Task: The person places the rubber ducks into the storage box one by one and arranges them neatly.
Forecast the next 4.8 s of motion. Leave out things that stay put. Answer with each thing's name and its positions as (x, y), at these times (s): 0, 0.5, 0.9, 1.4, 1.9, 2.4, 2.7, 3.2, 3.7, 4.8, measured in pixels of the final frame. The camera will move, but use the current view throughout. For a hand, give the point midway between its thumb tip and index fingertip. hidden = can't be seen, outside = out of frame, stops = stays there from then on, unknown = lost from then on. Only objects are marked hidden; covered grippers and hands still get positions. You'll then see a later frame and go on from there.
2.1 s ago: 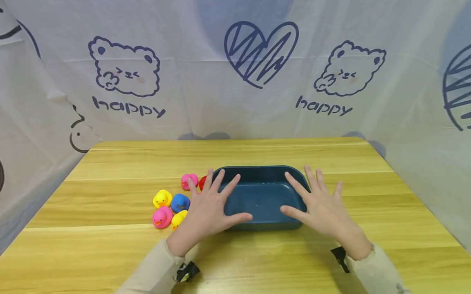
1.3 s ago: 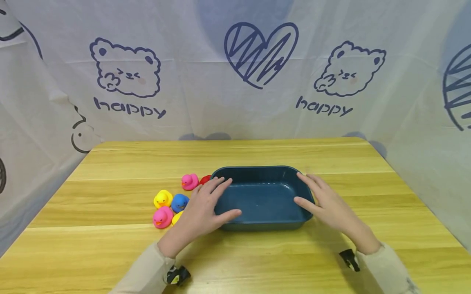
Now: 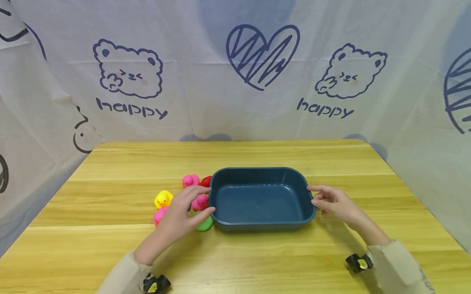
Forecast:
pink rubber duck: (160, 216) (160, 216) (160, 216) (160, 216) (160, 216) (160, 216) (163, 219) (163, 219) (159, 219) (182, 197)
left hand: (213, 198) (201, 201) (188, 205) (172, 207) (166, 211) (166, 212) (166, 212) (166, 214) (161, 213) (187, 196)

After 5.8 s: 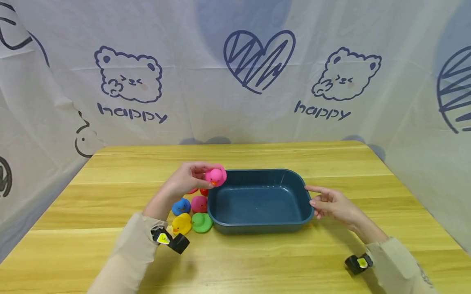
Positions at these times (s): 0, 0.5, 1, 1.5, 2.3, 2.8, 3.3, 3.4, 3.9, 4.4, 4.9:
pink rubber duck: (216, 176) (235, 167) (251, 163) (269, 167) (283, 179) (284, 185) (288, 191) stops
left hand: (215, 176) (235, 166) (249, 161) (265, 165) (278, 175) (279, 181) (279, 186) (278, 187) (275, 186) (274, 185) (275, 180)

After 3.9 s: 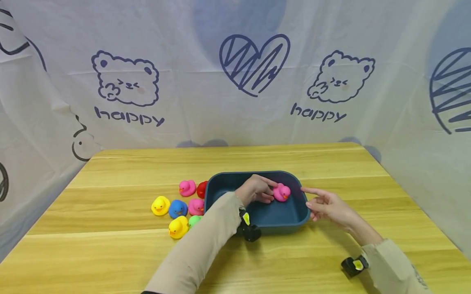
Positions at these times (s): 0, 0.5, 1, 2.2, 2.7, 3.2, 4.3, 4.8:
left hand: (272, 188) (271, 187) (272, 182) (266, 180) (256, 187) (241, 187) (196, 190) (185, 199)

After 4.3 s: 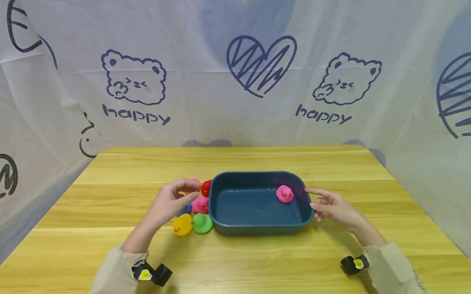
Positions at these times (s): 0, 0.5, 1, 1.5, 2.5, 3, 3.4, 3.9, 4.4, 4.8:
yellow rubber duck: (183, 225) (183, 225) (183, 225) (182, 224) (181, 223) (180, 220) (182, 212) (194, 197) (209, 188) (225, 183)
left hand: (201, 188) (190, 197) (182, 210) (182, 217) (182, 219) (181, 217) (183, 210) (193, 199) (210, 189) (225, 184)

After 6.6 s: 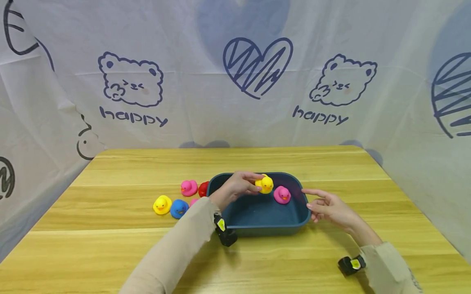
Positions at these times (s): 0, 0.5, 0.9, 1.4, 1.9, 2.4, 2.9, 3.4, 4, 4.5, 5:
yellow rubber duck: (264, 185) (265, 190) (266, 195) stops
left hand: (260, 181) (260, 187) (259, 191) (258, 191) (257, 190) (256, 188) (261, 185) (263, 189) (258, 189) (248, 188) (231, 190)

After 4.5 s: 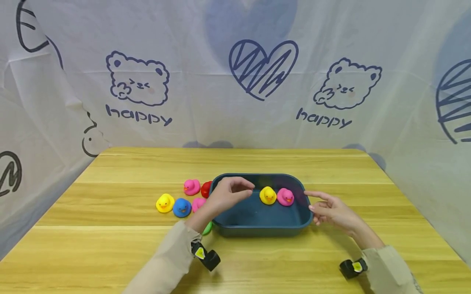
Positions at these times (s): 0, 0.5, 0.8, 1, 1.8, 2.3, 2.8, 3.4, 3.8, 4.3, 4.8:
green rubber duck: (207, 229) (207, 229) (207, 229) (207, 229) (207, 229) (201, 225) (201, 225) (197, 221) (196, 217) (195, 198) (205, 187)
left hand: (251, 188) (234, 190) (221, 193) (214, 196) (199, 211) (200, 216) (201, 219) (196, 217) (195, 213) (197, 199) (206, 187)

